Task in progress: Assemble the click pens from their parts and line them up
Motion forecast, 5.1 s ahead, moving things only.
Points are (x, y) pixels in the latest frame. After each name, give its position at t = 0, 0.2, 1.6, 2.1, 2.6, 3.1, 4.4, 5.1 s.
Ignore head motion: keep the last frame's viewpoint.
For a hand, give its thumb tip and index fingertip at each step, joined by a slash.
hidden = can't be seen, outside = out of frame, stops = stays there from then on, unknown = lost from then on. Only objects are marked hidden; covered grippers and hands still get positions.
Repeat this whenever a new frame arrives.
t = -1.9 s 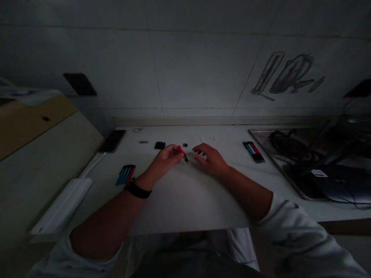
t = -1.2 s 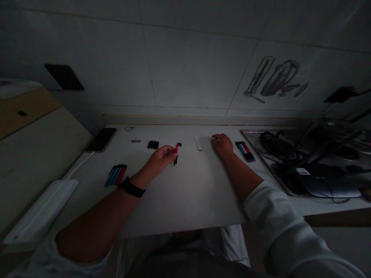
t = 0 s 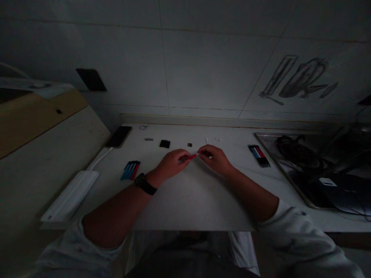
red pen barrel with black clip: (190, 158) (193, 158) (203, 172) stops
silver pen tip: hidden hidden hidden hidden hidden hidden (161, 140) (175, 144)
black pen grip section: hidden hidden hidden hidden hidden hidden (176, 147) (187, 145)
left hand: (189, 161)/(192, 158) (190, 162)/(192, 159) (155, 138)/(156, 133) (151, 144)/(153, 139) (150, 143)/(152, 141) (150, 148)/(151, 148) (160, 141)/(162, 140) (175, 144)/(174, 143)
right hand: (199, 155)/(198, 155) (198, 157)/(196, 156) (202, 164)/(201, 165) (203, 161)/(201, 161) (204, 157)/(201, 157) (203, 158)/(200, 158) (178, 144)/(175, 145) (189, 147)/(187, 146)

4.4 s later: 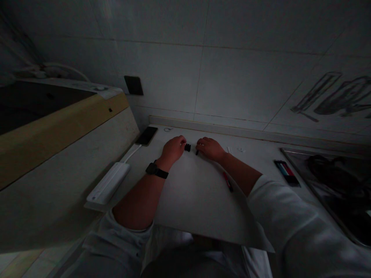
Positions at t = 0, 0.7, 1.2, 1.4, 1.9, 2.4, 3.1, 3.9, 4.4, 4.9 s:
silver pen tip: (185, 144) (199, 149) (209, 156) (209, 156) (209, 157) (209, 157) (209, 158) (208, 161) hidden hidden
black pen grip section: (197, 152) (210, 152) (215, 157) (216, 157) (215, 158) (215, 158) (215, 159) (214, 161) (209, 155) (209, 157)
left hand: (185, 144)/(186, 143) (199, 149)/(198, 148) (209, 158)/(207, 156) (209, 157)/(207, 156) (210, 159)/(207, 157) (210, 159)/(208, 158) (210, 160)/(208, 158) (211, 164)/(211, 158) (207, 157)/(207, 159) (207, 159)/(207, 160)
right hand: (199, 150)/(196, 149) (212, 154)/(209, 152) (219, 160)/(217, 158) (220, 160)/(217, 158) (220, 161)/(217, 158) (218, 162)/(218, 159) (219, 162)/(219, 158) (218, 163)/(216, 161) (219, 156)/(215, 151) (220, 156)/(216, 155)

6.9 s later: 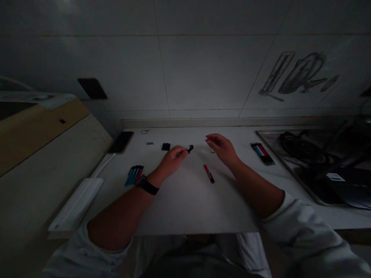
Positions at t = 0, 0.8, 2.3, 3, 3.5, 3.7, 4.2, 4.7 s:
red pen barrel with black clip: (209, 174) (209, 174) (209, 174) (209, 174) (209, 174) (212, 175) (208, 148) (211, 145)
white ink refill: hidden hidden (199, 158) (198, 153) (196, 147) (196, 147) (194, 145) (197, 147)
left hand: (187, 152)/(188, 155) (185, 151)/(187, 154) (189, 160)/(190, 159) (186, 156)/(187, 155) (183, 153)/(183, 152) stops

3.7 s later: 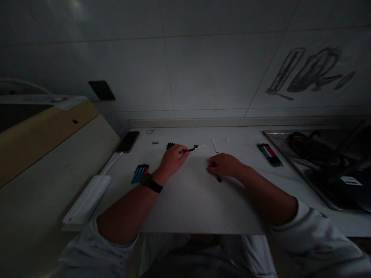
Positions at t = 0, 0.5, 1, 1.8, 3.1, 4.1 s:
red pen barrel with black clip: (217, 175) (213, 148) (216, 146) (209, 155) stops
black pen grip section: (190, 151) (188, 147) (189, 149) (196, 155) (194, 157) (193, 156)
white ink refill: (201, 147) (199, 145) (201, 147) hidden hidden (200, 156)
left hand: (188, 153)/(188, 152) (186, 150)/(186, 150) (187, 151)/(188, 151) (193, 157)/(193, 158) stops
right hand: (208, 169)/(214, 169) (212, 145)/(213, 147) (211, 147)/(209, 147) (205, 156)/(203, 155) (203, 158)/(201, 157) (203, 159)/(201, 155)

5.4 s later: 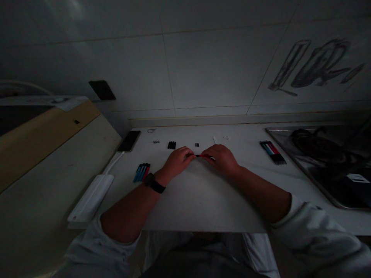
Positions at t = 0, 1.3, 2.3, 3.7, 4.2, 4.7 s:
red pen barrel with black clip: (208, 157) (208, 156) (208, 156) (207, 146) (227, 140) (232, 138)
silver pen tip: hidden hidden hidden (193, 153) (221, 157) (227, 157)
black pen grip section: (197, 156) (195, 155) (196, 156) (197, 152) (224, 151) (230, 150)
right hand: (203, 157)/(201, 156) (203, 155)/(202, 155) (204, 156)/(202, 156) (211, 144)/(211, 142) (229, 130)/(232, 125) (233, 128)/(235, 126)

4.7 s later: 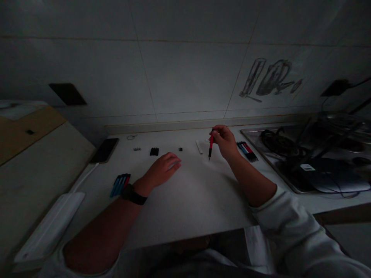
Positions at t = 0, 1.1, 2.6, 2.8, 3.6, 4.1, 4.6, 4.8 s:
red pen barrel with black clip: (212, 141) (247, 132) (241, 150) stops
black pen grip section: (210, 153) (242, 142) hidden hidden (247, 158) stops
left hand: (180, 165)/(182, 162) (179, 165)/(182, 163) (180, 167)/(182, 165) (180, 167)/(182, 165) (176, 164)/(179, 160) (138, 154)/(141, 153) (129, 179)/(133, 170) (135, 179)/(132, 174)
right hand: (213, 132)/(214, 130) (248, 123)/(250, 122) (238, 146)/(236, 143) (238, 146)/(236, 143) (202, 142)/(198, 138) (188, 160)/(183, 160) stops

